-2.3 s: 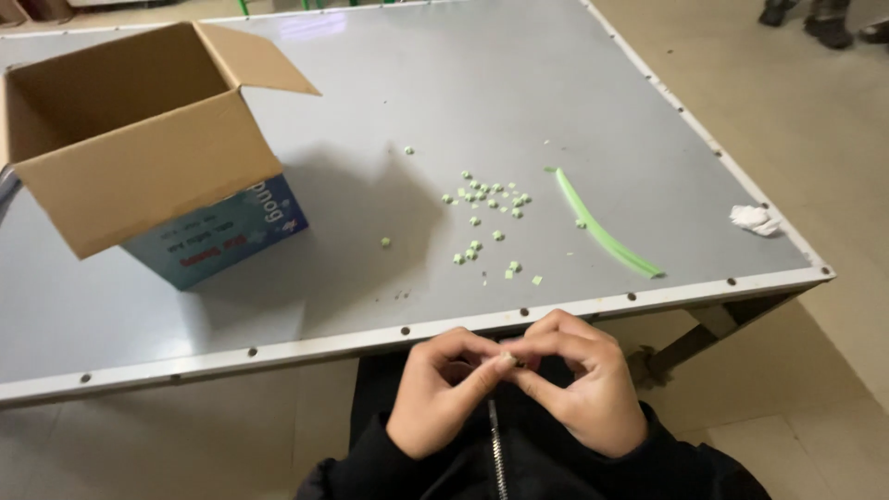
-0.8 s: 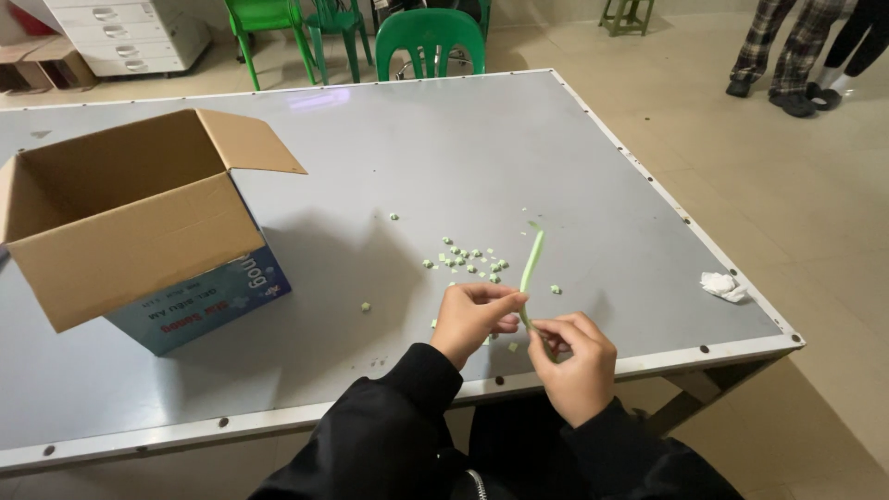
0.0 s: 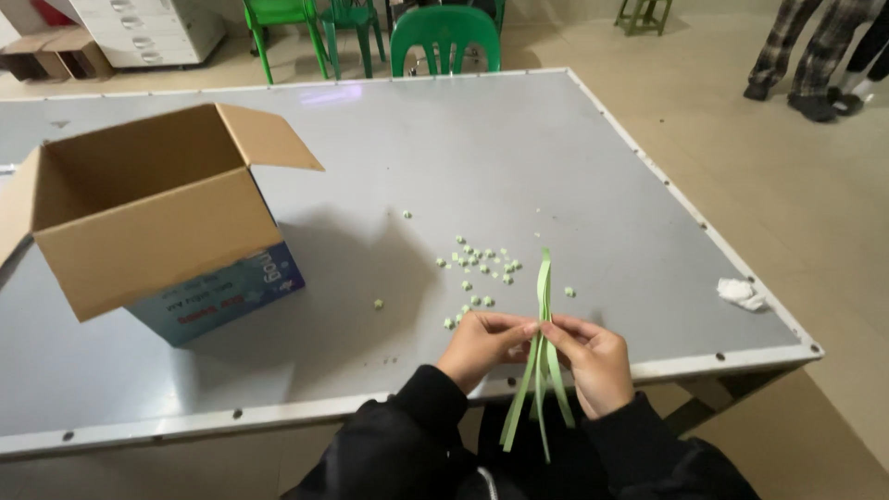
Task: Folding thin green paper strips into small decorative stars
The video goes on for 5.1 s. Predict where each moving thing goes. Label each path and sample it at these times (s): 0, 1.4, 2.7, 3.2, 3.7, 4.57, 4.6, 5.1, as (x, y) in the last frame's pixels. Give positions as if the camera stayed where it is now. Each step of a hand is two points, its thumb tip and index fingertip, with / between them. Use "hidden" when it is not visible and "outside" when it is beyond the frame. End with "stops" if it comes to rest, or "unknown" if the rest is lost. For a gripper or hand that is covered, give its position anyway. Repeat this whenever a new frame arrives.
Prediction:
bundle of green paper strips: (542, 344) (598, 298) stops
light green paper strip: hidden (345, 274) (477, 335) (468, 344) (467, 346) (444, 290) (444, 287) (461, 409)
light green paper strip: hidden hidden hidden hidden hidden (458, 321) (465, 324) (471, 334)
left hand: (535, 325)/(542, 328) (341, 277)/(336, 278) (452, 349)/(452, 338) (445, 358)/(448, 353) (444, 360)/(443, 351) (437, 309)/(435, 294) (436, 309)/(432, 291) (486, 383)/(491, 364)
right hand: (544, 325)/(545, 319) (609, 314)/(611, 312) (464, 340)/(462, 332) (451, 355)/(452, 344) (450, 354)/(451, 343) (504, 332)/(535, 293) (509, 334)/(545, 289) (509, 348)/(495, 359)

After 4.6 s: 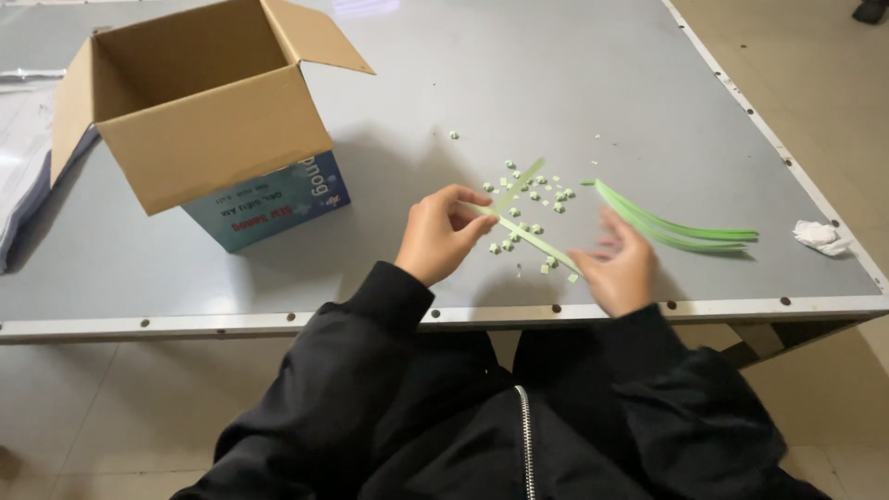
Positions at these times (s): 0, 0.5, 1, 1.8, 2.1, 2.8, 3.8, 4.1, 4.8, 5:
light green paper strip: (503, 201) (514, 320) (518, 318) (495, 280) (489, 275) (536, 263) (542, 293) (544, 294) (563, 292) (569, 292)
left hand: (493, 223)/(490, 205) (545, 295)/(550, 278) (553, 285)/(556, 271) (508, 282)/(517, 279) (511, 283)/(515, 289) (523, 292)/(523, 276) (517, 289)/(519, 291) (516, 285)/(517, 285) (526, 295)/(520, 296) (526, 296)/(521, 300)
right hand: (564, 256)/(607, 213) (567, 267)/(549, 277) (561, 277)/(541, 280) (562, 282)/(557, 274) (570, 277)/(559, 273) (533, 304)/(530, 293) (533, 299)/(536, 308) stops

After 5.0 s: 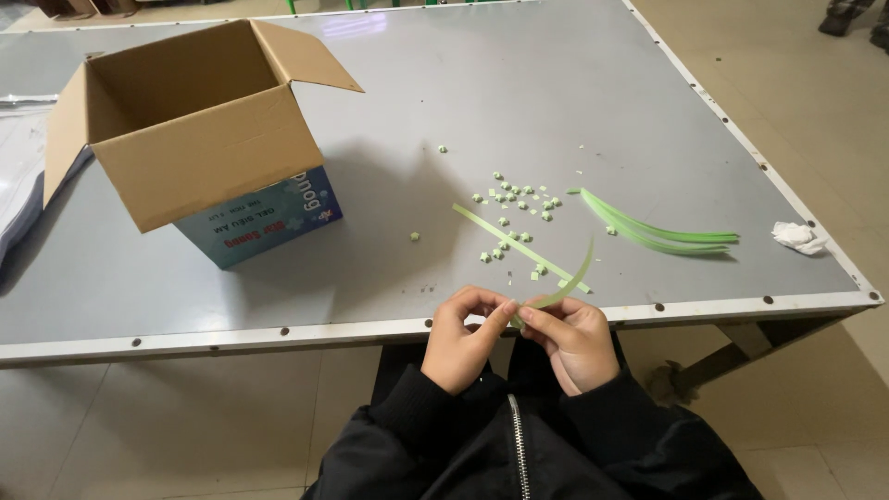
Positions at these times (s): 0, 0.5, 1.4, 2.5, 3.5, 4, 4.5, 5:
light green paper strip: (556, 297) (570, 295) (562, 295) (504, 290) (490, 294) stops
left hand: (513, 302)/(510, 306) (508, 307)/(510, 322) (511, 312)/(512, 317) (502, 317)/(496, 324) (492, 301)/(491, 313) stops
right hand: (521, 312)/(525, 307) (517, 315)/(523, 306) (516, 316)/(523, 306) (513, 326)/(513, 315) (507, 325)/(499, 314) (506, 323)/(503, 312) (507, 329)/(500, 318) (507, 331)/(498, 320)

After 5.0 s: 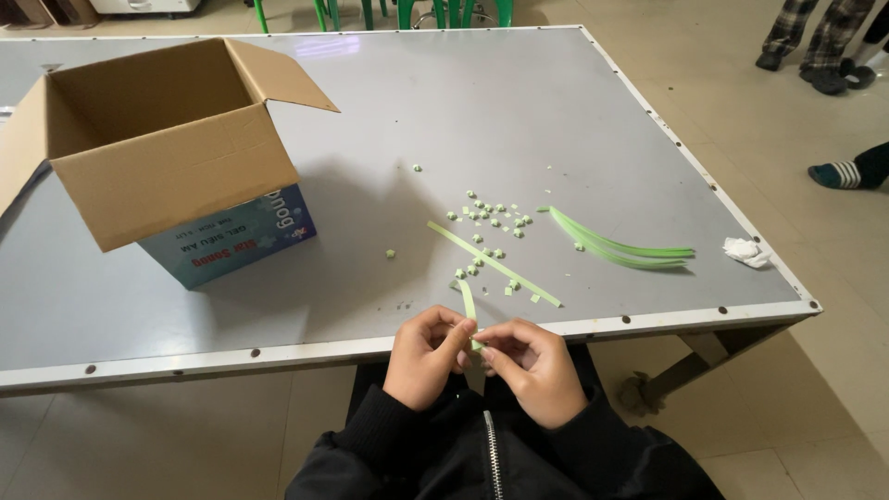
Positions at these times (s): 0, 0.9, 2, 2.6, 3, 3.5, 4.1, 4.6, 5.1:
left hand: (474, 322)/(471, 335) (469, 320)/(473, 326) (467, 331)/(480, 326) (465, 321)/(474, 334) (465, 322)/(473, 334) (465, 324)/(471, 338) (481, 348)/(483, 320) (474, 349)/(481, 322) (471, 348)/(480, 326)

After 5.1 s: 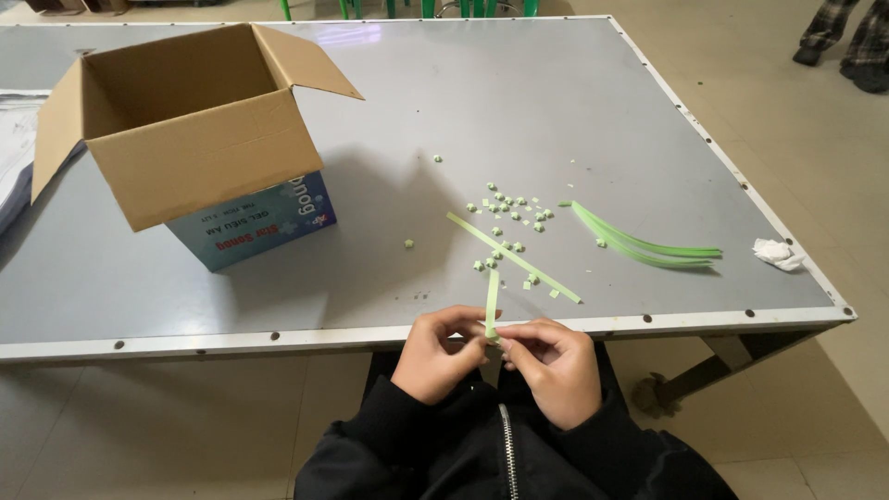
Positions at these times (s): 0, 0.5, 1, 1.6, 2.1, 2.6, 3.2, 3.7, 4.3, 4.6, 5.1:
light green paper strip: (492, 306) (478, 302) (479, 302) (480, 302) (484, 300) (486, 313) (494, 312) (499, 313) (488, 365) (549, 417) (554, 404)
left hand: (490, 340)/(500, 319) (483, 316)/(487, 328) (483, 318)/(487, 327) (484, 316)/(485, 329) (488, 332)/(490, 337) (502, 342)/(504, 333) (506, 348)/(507, 338) (513, 356)/(519, 338) (513, 354)/(520, 341) (493, 332)/(506, 324) (501, 333)/(507, 318)
right hand: (502, 342)/(494, 332) (501, 348)/(487, 340) (493, 347)/(486, 332) (495, 347)/(482, 332) (499, 344)/(494, 328) (503, 348)/(501, 328) (501, 351)/(502, 341) (505, 353)/(507, 349) (528, 352)/(507, 371) (502, 340)/(518, 353) (506, 336)/(511, 325)

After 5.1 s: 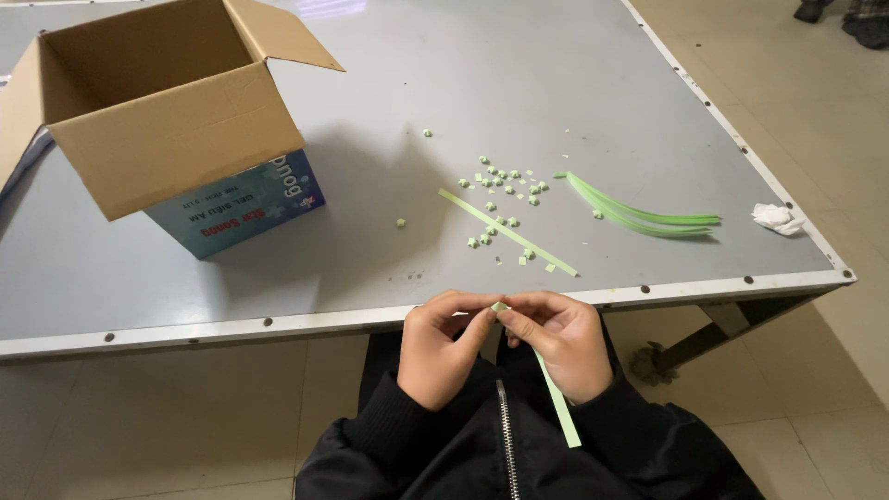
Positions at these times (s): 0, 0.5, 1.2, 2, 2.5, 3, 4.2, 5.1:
light green paper strip: (550, 382) (556, 389) (559, 388) (545, 336) (542, 321) (543, 328) (534, 327) (512, 318)
left hand: (494, 312)/(500, 297) (498, 315)/(505, 301) (494, 306)/(496, 303) (505, 338)/(514, 334) (493, 306)/(498, 307) (501, 315)/(512, 311) (502, 322)/(513, 319) (490, 307)/(501, 311)
right hand: (500, 315)/(505, 303) (506, 314)/(506, 309) (504, 314)/(500, 309) (506, 340)/(520, 333) (509, 319)/(510, 313) (505, 325)/(507, 317) (506, 329)/(518, 323) (508, 320)/(506, 313)

